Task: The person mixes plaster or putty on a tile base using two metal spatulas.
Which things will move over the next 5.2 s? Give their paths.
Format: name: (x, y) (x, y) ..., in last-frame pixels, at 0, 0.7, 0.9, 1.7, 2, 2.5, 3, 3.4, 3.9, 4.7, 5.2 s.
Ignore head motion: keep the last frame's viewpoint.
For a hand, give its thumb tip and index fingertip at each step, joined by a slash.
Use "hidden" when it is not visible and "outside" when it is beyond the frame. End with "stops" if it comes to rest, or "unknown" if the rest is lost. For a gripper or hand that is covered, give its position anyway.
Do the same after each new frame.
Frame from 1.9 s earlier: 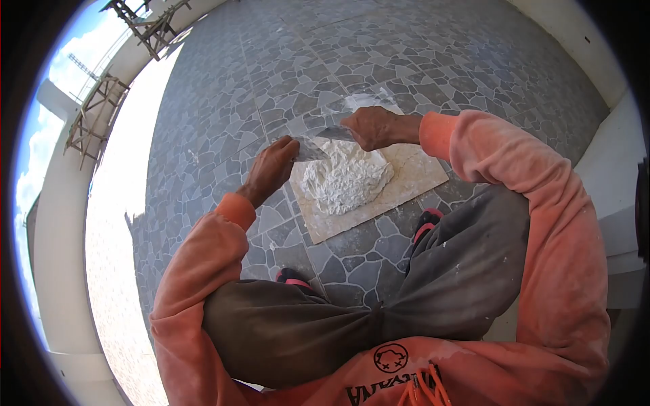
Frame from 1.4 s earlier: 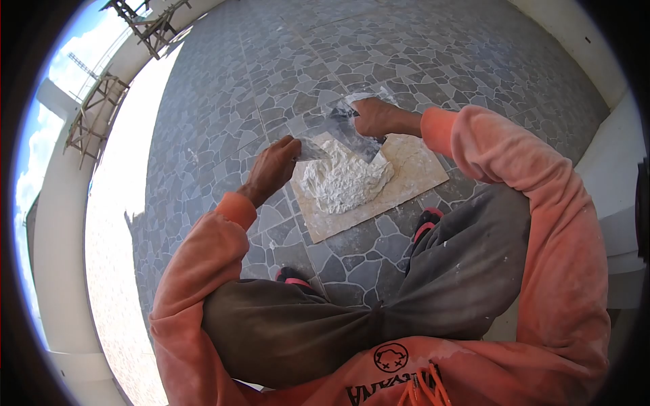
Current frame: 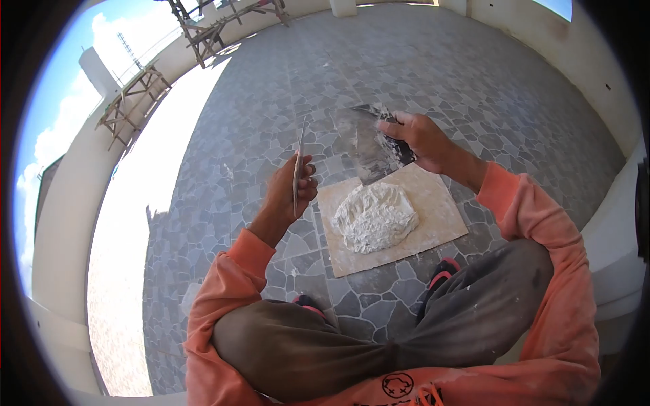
light silver metal spatula with rounded corners: (300, 162) (301, 175) (305, 171) (316, 187) (309, 182) (289, 170) (312, 181) (320, 190) (316, 171) (345, 205) (338, 211)
dark metal spatula with black grip: (374, 144) (318, 182) (318, 181) (343, 141) (366, 114) (318, 176) (328, 177) (334, 131) (374, 125) (362, 161) (370, 195)
left hand: (297, 158)/(311, 159) (314, 167)/(335, 171) (318, 170)/(337, 174) (322, 171)/(349, 180) (323, 174)/(350, 179) (316, 163)/(340, 158) (332, 180)/(355, 190) (329, 182)/(353, 189) (299, 149)/(311, 163) (337, 166)/(346, 173) (322, 174)/(330, 179)
right hand: (383, 124)/(378, 131) (354, 180)/(352, 172) (350, 186)/(350, 176) (366, 140)/(373, 128) (381, 122)/(390, 109) (356, 180)/(355, 171) (356, 178)/(358, 171) (364, 138)/(371, 126) (385, 100)/(380, 116) (356, 138)/(364, 161) (358, 172)/(376, 181)

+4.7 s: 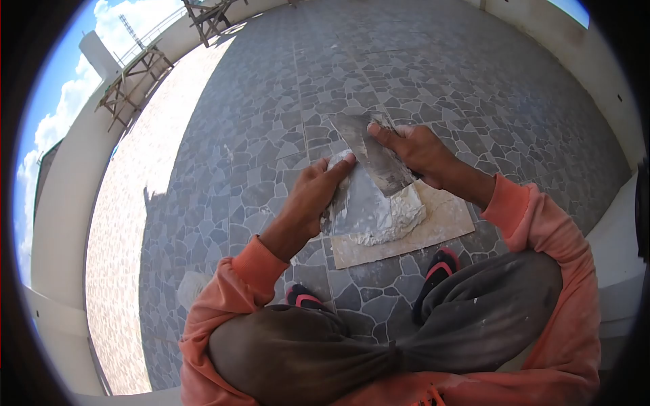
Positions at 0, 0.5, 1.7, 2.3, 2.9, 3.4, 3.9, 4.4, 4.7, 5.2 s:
light silver metal spatula with rounded corners: (355, 201) (346, 206) (307, 157) (324, 195) (317, 142) (308, 153) (345, 165) (370, 169) (355, 169) (322, 156)
dark metal spatula with black grip: (377, 152) (383, 190) (391, 122) (325, 157) (349, 169) (399, 102) (408, 93) (367, 109) (384, 125) (395, 94)
left hand: (349, 156)/(358, 164) (331, 164)/(338, 169) (275, 137)/(285, 145) (316, 145)/(331, 135) (306, 143)/(318, 147) (275, 130)/(289, 135) (321, 141)/(333, 148) (336, 133)/(349, 140) (322, 140)/(331, 146) (290, 136)/(303, 141)
right hand: (372, 126)/(378, 152) (372, 165)/(390, 175) (412, 114)/(405, 119) (383, 165)/(336, 136) (383, 178)/(358, 162) (421, 122)/(411, 113) (419, 90)/(416, 103) (378, 98)/(374, 129) (391, 113)/(397, 137) (418, 93)/(406, 90)

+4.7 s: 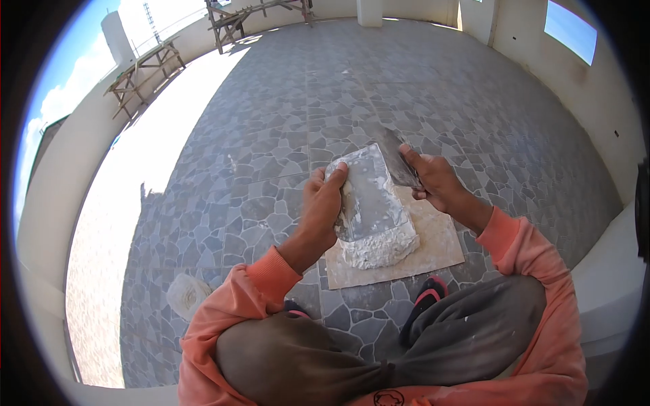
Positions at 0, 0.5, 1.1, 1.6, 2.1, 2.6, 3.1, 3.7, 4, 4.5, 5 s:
light silver metal spatula with rounded corners: (368, 195) (339, 180) (348, 193) (333, 177) (329, 162) (325, 178) (336, 159) (348, 193) (368, 217) (366, 220) (353, 205)
dark metal spatula with black grip: (396, 157) (412, 131) (374, 166) (394, 159) (366, 226) (398, 155) (369, 186) (411, 148) (399, 155) (390, 173) (391, 190)
left hand: (342, 165)/(347, 172) (314, 157)/(323, 163) (326, 159)/(343, 165) (312, 150)/(325, 157) (317, 153)/(334, 160) (306, 145)/(318, 149) (322, 153)/(332, 158) (330, 161)/(341, 170) (362, 168)/(373, 176) (355, 177)/(361, 179) (340, 167)/(347, 170)
right hand: (405, 148)/(406, 169) (432, 133)/(420, 129) (407, 185)/(382, 162) (421, 177)/(399, 154) (396, 245)/(366, 243) (425, 173)/(405, 154) (395, 207)/(372, 190) (431, 117)/(413, 138) (408, 127)/(393, 146) (392, 149)/(391, 166) (390, 164)/(388, 179)

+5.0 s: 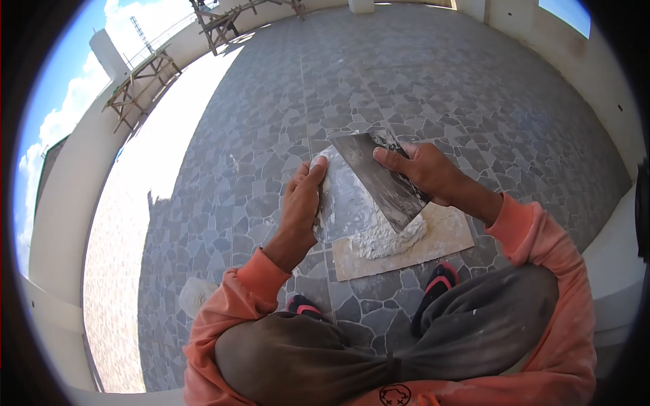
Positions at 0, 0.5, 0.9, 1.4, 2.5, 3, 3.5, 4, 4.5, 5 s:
light silver metal spatula with rounded corners: (345, 198) (342, 198) (327, 183) (323, 181) (364, 196) (322, 172) (350, 191) (345, 194) stops
dark metal spatula with black grip: (383, 180) (384, 177) (390, 185) (393, 188) (378, 155) (421, 160) (394, 203) (395, 203) (399, 201) (401, 202)
left hand: (327, 160)/(336, 161) (322, 159)/(331, 161) (307, 150)/(316, 152) (299, 150)/(309, 153) (344, 160)/(351, 164) (290, 150)/(302, 157) (325, 155)/(338, 160) (325, 155)/(331, 155) (320, 151)/(333, 152) (318, 155)/(329, 158)
right hand: (378, 152)/(381, 168) (376, 151)/(381, 167) (381, 158)/(388, 173) (385, 166)/(392, 178) (376, 129)/(374, 157) (418, 136)/(419, 170) (381, 174)/(382, 188) (377, 174)/(376, 177) (381, 170)/(382, 177) (384, 167)/(386, 176)

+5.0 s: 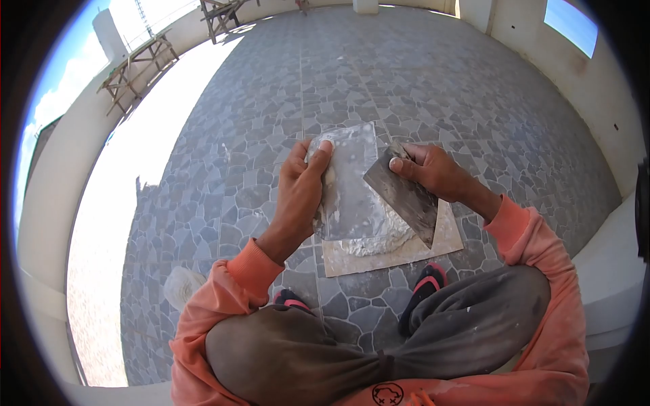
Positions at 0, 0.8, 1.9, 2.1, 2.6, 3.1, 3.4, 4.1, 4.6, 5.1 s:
light silver metal spatula with rounded corners: (347, 183) (315, 174) (336, 195) (338, 196) (345, 194) (346, 191) (347, 197) (355, 215) (357, 206) (349, 205)
dark metal spatula with black grip: (404, 196) (398, 185) (353, 210) (355, 211) (361, 202) (359, 209) (361, 207) (372, 194) (397, 202) (377, 204)
left hand: (326, 142)/(335, 146) (318, 146)/(312, 146) (323, 175)/(317, 179) (323, 174)/(317, 179) (339, 172)/(329, 174) (339, 170)/(327, 170) (341, 176)/(330, 175) (355, 193)/(346, 192) (347, 213)/(347, 204) (333, 213)/(340, 209)
right hand: (391, 159)/(389, 169) (399, 180)/(402, 176) (375, 222)/(366, 211) (376, 225)/(369, 213) (378, 218)/(369, 207) (376, 224)/(369, 213) (379, 222)/(371, 212) (389, 207)/(382, 199) (399, 196)/(401, 193) (399, 214)/(388, 205)

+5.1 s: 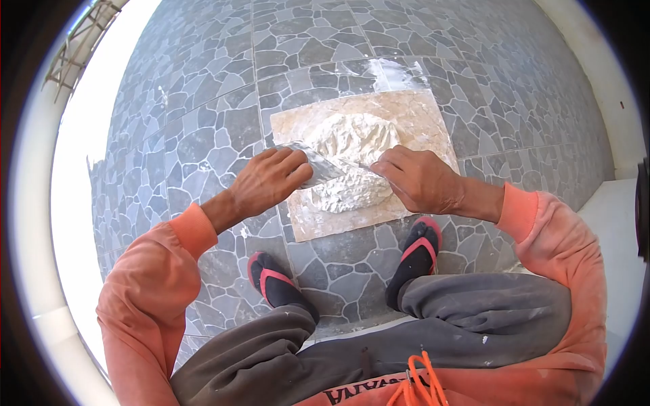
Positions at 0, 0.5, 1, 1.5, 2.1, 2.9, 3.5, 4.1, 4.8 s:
light silver metal spatula with rounded corners: (315, 165) (315, 165) (355, 196) (327, 177) (347, 196) (344, 201) (305, 163) (327, 165) (301, 141)
dark metal spatula with black grip: (361, 165) (352, 187) (360, 160) (353, 190) (358, 156) (355, 160) (405, 145) (386, 155) (406, 168)
left hand: (291, 180)/(301, 175) (300, 189)/(308, 184) (342, 221)/(340, 226) (324, 215)/(326, 216) (341, 238)/(339, 241) (337, 242)/(339, 242) (296, 137)/(291, 136) (324, 123)/(322, 134) (290, 107)/(283, 114)
right hand: (395, 182)/(379, 169) (385, 202)/(372, 189) (391, 170)/(377, 161) (388, 209)/(383, 196) (388, 175)/(375, 161) (390, 179)/(374, 162) (415, 126)/(402, 122) (384, 121)/(372, 130) (406, 157)/(406, 146)

